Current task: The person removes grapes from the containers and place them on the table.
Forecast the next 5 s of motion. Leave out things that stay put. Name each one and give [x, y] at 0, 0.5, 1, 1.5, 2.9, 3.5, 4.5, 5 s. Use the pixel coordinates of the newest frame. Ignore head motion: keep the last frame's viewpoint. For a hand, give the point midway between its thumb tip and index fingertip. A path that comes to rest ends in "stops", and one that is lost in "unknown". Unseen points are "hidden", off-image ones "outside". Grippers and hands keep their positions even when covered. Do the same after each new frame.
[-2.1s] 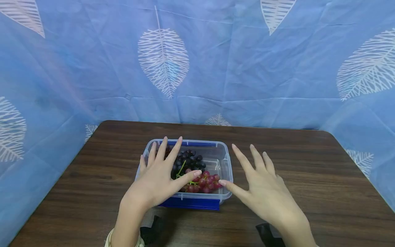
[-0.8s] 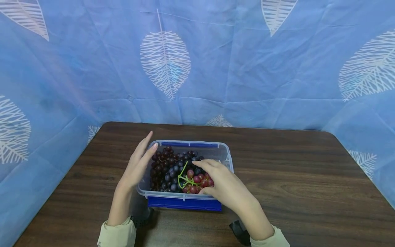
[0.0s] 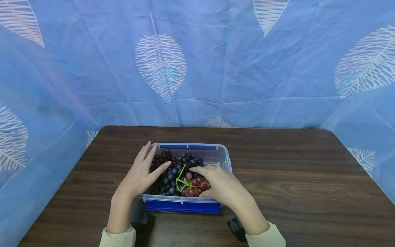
red grape bunch with green stem: [198, 185] [199, 184] [198, 180] [199, 173] [252, 144] [264, 144] [260, 151] [258, 153]
right hand: [199, 184] [204, 186] [203, 181] [202, 174] [253, 146] [266, 146] [265, 155] [263, 156]

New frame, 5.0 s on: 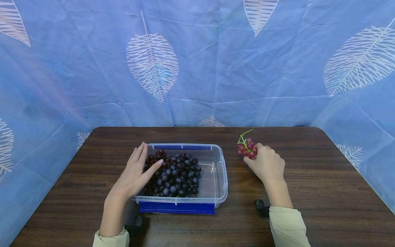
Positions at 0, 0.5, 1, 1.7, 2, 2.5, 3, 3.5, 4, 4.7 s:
red grape bunch with green stem: [249, 151] [249, 157] [249, 157] [257, 166] stops
right hand: [256, 155] [255, 163] [251, 155] [239, 152] [234, 152] [218, 158] [194, 171] [179, 179] [172, 181] [170, 183]

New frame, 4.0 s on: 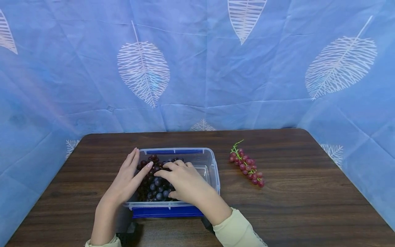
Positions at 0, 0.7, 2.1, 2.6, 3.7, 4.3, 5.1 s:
large blue-purple grape bunch: [163, 185] [161, 185] [158, 185] [158, 185] [162, 182] [170, 179] [178, 173]
right hand: [165, 185] [163, 187] [161, 182] [161, 180] [168, 177] [179, 173] [185, 167]

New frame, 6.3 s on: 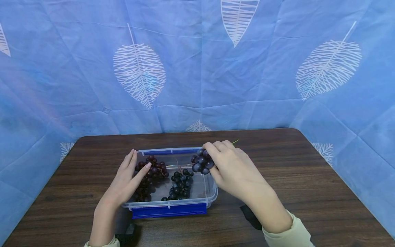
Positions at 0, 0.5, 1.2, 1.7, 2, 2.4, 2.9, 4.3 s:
large blue-purple grape bunch: [206, 163] [215, 158] [235, 156] [250, 157] [262, 157] [271, 160] [283, 162] [297, 165]
right hand: [214, 157] [223, 154] [241, 153] [256, 153] [267, 153] [275, 154] [288, 157] [305, 156]

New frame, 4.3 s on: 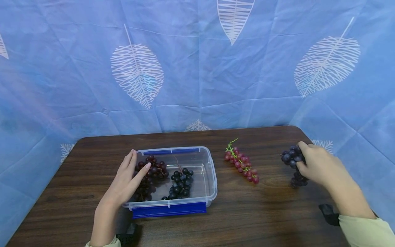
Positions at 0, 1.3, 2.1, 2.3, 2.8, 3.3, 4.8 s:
large blue-purple grape bunch: [296, 163] [277, 154] [273, 151] [270, 152] [269, 154] [280, 158] [280, 158]
right hand: [304, 154] [281, 146] [278, 146] [275, 147] [273, 149] [273, 152] [260, 146]

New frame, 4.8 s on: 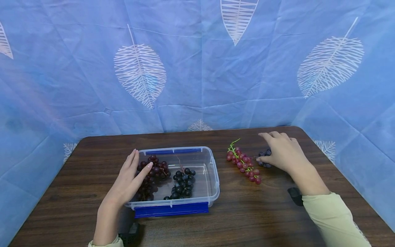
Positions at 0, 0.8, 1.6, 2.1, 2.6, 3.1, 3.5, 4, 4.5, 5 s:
right hand: [263, 146] [237, 143] [209, 147] [193, 149] [178, 152] [168, 157] [161, 161] [156, 166] [154, 172] [153, 174]

